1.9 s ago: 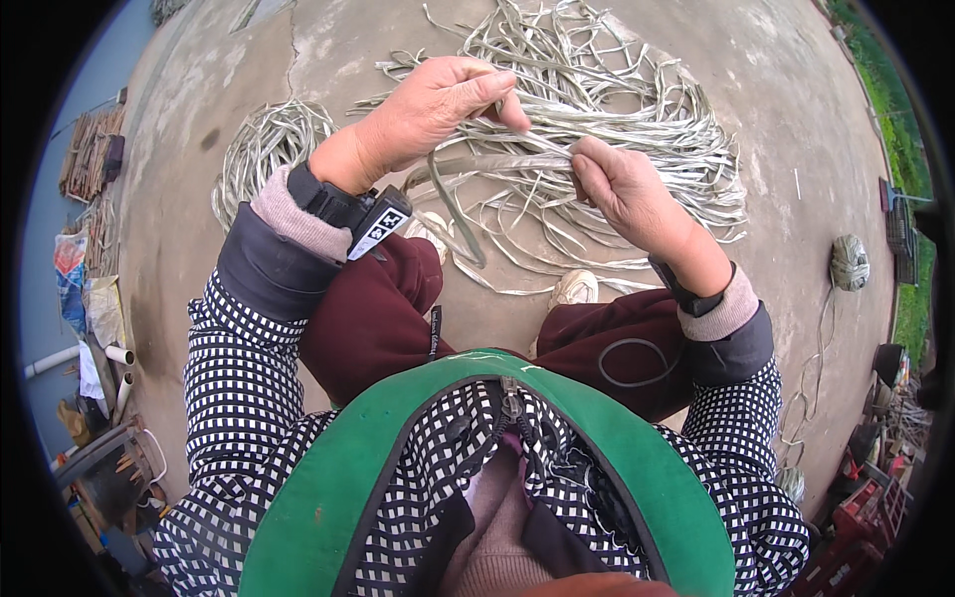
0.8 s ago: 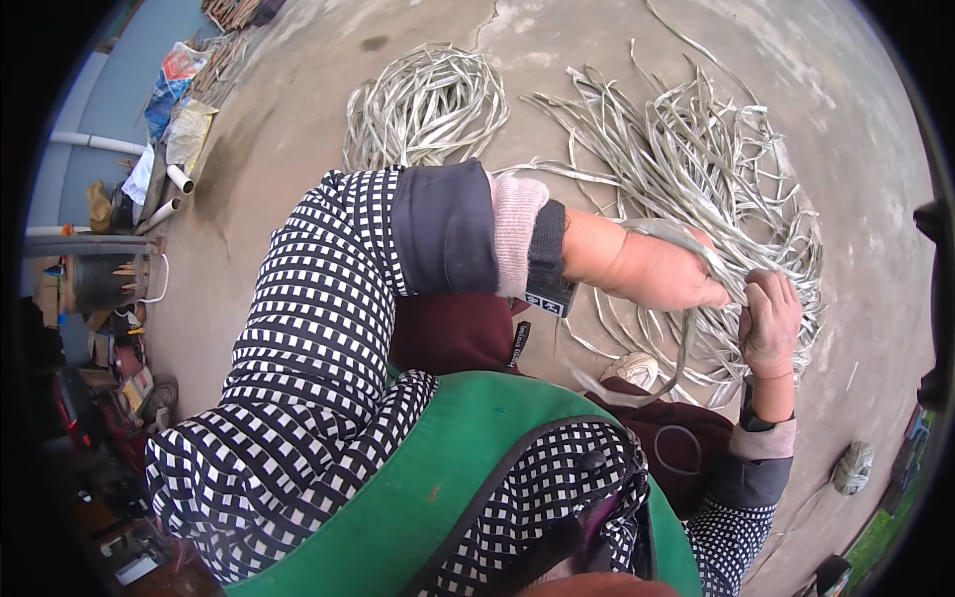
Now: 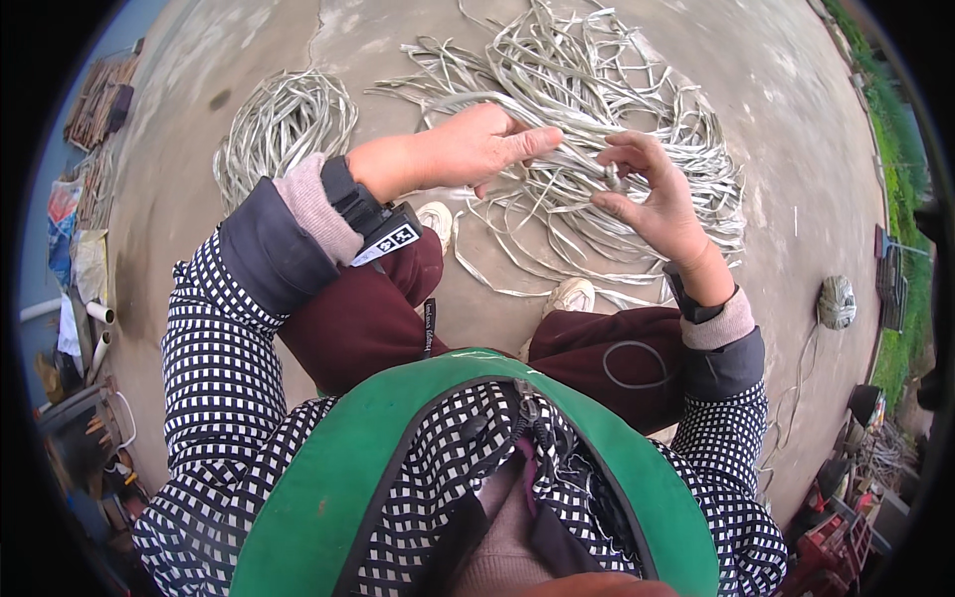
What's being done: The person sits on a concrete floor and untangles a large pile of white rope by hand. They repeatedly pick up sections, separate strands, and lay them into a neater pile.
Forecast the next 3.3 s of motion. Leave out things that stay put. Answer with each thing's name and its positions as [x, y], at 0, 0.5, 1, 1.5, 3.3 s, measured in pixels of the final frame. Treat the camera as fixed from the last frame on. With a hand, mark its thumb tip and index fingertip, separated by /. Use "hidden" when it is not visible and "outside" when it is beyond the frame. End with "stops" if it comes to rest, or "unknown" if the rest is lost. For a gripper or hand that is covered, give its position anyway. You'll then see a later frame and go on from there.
bunch of flat white rope strands: [579, 161] [533, 92] [546, 160] [584, 136] [202, 203]
left hand: [564, 139]/[535, 165] [563, 98]/[585, 141] [563, 105]/[518, 135] [560, 128]/[521, 153] [190, 196]/[199, 194]
right hand: [592, 198]/[608, 139] [578, 185]/[588, 179] [570, 187]/[585, 184] [612, 142]/[607, 172] [676, 197]/[678, 199]

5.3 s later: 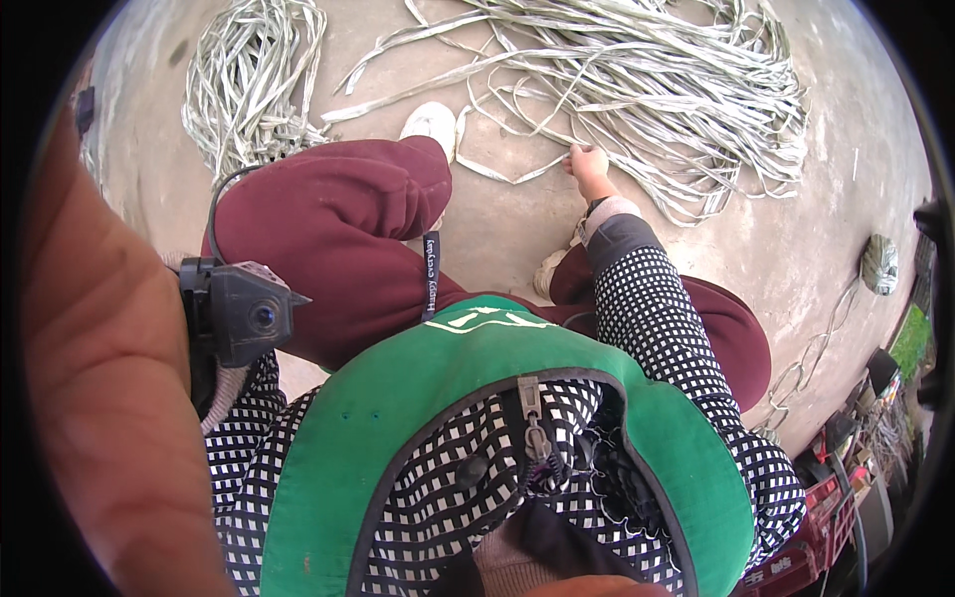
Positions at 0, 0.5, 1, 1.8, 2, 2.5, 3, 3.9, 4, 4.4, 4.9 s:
bunch of flat white rope strands: [570, 149] [567, 158] [547, 93] [671, 27] outside outside outside [620, 52] [630, 52] [645, 46] [645, 82]
right hand: [570, 148]/[575, 151] [565, 164]/[566, 159] [561, 122]/[563, 121] [748, 21]/outside [623, 85]/outside [555, 38]/outside [645, 67]/[647, 73] [666, 95]/[677, 85] [675, 93]/[686, 84] [728, 99]/[734, 73] [686, 117]/[691, 74]

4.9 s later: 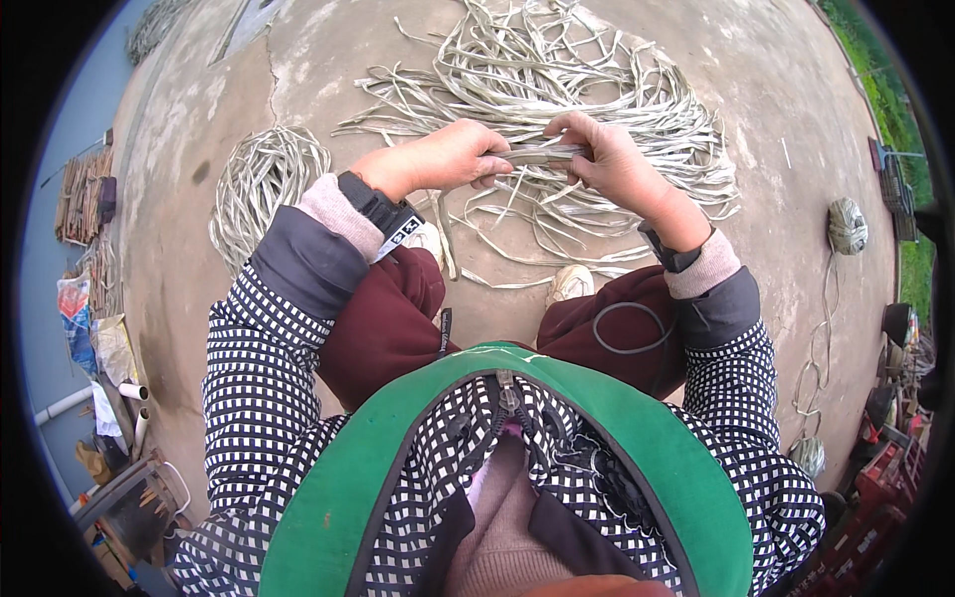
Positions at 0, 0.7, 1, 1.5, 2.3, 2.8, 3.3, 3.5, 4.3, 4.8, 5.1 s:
bunch of flat white rope strands: [530, 155] [521, 156] [528, 158] [509, 154] [541, 112] [537, 106] [524, 99] [517, 114] [537, 99] [518, 93] [533, 97]
left hand: [509, 168]/[500, 173] [517, 171]/[494, 181] [524, 166]/[513, 188] [512, 156]/[505, 163] [510, 124]/[519, 121] [487, 105]/[510, 109] [527, 101]/[535, 116] [528, 114]/[532, 128] [544, 106]/[562, 108] [521, 82]/[541, 95] [534, 87]/[557, 100]
right hand: [556, 164]/[551, 140] [541, 157]/[533, 148] [548, 152]/[534, 148] [550, 153]/[544, 108] [569, 132]/[576, 136] [573, 107]/[578, 129] [547, 121]/[536, 137] [541, 123]/[522, 98] [554, 108]/[540, 107] [537, 109]/[528, 93] [554, 110]/[547, 113]

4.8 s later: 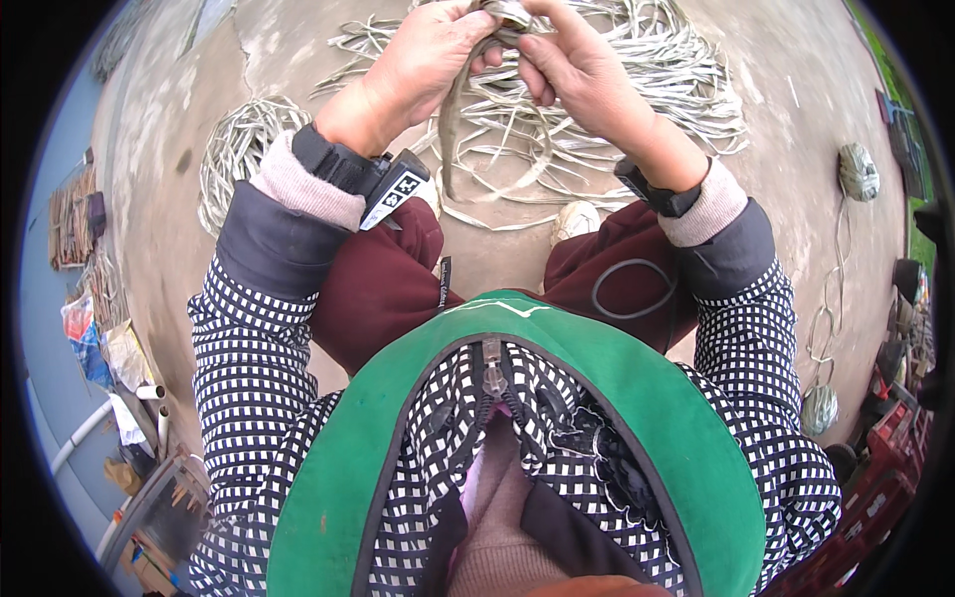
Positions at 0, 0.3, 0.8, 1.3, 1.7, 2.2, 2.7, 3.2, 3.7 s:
bunch of flat white rope strands: [503, 19] [521, 21] [522, 71] [515, 42] [530, 28] [547, 56] [538, 64] [545, 52] [545, 81]
left hand: [505, 8]/[530, 20] [521, 9]/[550, 23] [517, 62]/[522, 48] [507, 47]/[526, 33] [531, 41]/[540, 33] [542, 79]/[543, 63] [531, 75]/[535, 53] [532, 62]/[543, 48] [520, 80]/[536, 70]
right hand: [527, 34]/[515, 19] [547, 34]/[539, 38] [529, 59]/[521, 56] [520, 64]/[518, 24] [542, 34]/[533, 10] [555, 51]/[546, 70] [555, 58]/[522, 86] [557, 64]/[545, 87] [558, 73]/[524, 102]

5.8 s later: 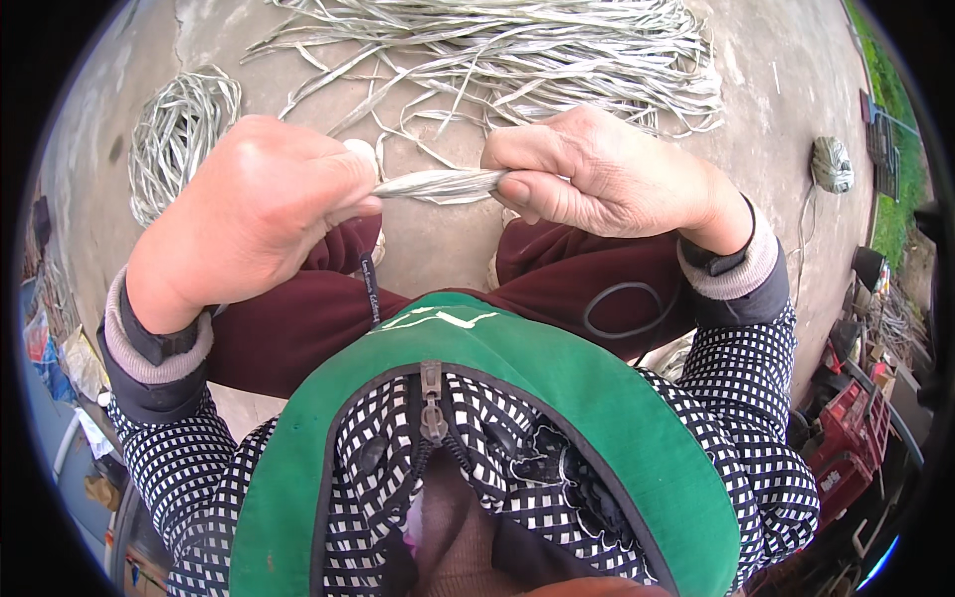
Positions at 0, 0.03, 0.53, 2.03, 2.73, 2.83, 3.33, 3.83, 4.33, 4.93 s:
bunch of flat white rope strands: [436, 185] [433, 186] [465, 114] [400, 153] [438, 76] [430, 85] [386, 145] [367, 201] [355, 209] [414, 30]
left hand: [364, 208]/[335, 200] [363, 207]/[334, 199] [394, 121]/[388, 106] [365, 53]/[327, 143] [385, 78]/[360, 50] [404, 122]/[386, 83] [389, 106]/[385, 163] [410, 95]/[380, 196] [372, 86]/[353, 163] [460, 147]/[439, 74]
right hand: [499, 200]/[528, 197] [503, 194]/[527, 196] [537, 96]/[539, 157] [502, 129]/[499, 136] [477, 89]/[472, 70] [476, 93]/[471, 73] [462, 132]/[426, 97] [457, 150]/[469, 154] [469, 136]/[469, 137] [473, 65]/[467, 83]

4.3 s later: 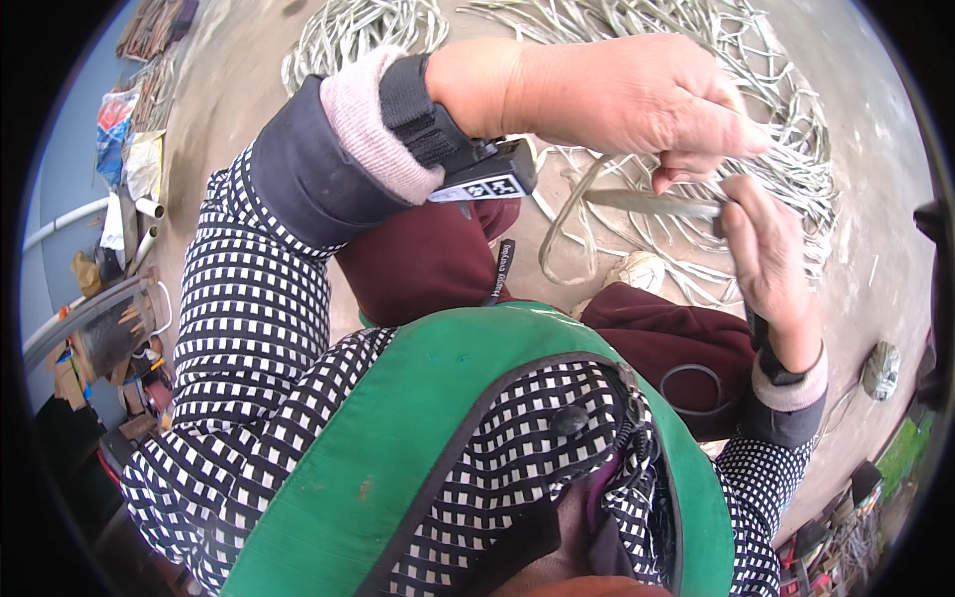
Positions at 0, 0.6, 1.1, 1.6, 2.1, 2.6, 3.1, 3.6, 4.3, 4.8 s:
bunch of flat white rope strands: [634, 200] [721, 113] [705, 167] [717, 176] [635, 96] outside [366, 105] hidden hidden hidden
bunch of flat white rope strands: hidden hidden hidden hidden hidden hidden hidden [701, 157] [622, 129] [725, 86]
left hand: [760, 160]/[687, 177] [713, 211]/[718, 153] [736, 202]/[681, 195] [716, 182]/[689, 164] [641, 73]/[666, 65] outside [345, 119]/[353, 110] outside [631, 61]/[633, 47] [703, 109]/[763, 50]
right hand: [721, 208]/[718, 208] [740, 164]/[725, 170] [718, 197]/[725, 210] [724, 191]/[732, 211] [707, 173]/[696, 184] [712, 179]/[713, 192] [727, 184]/[729, 195] [699, 167]/[702, 159] [660, 139]/[660, 139] [723, 113]/[737, 107]

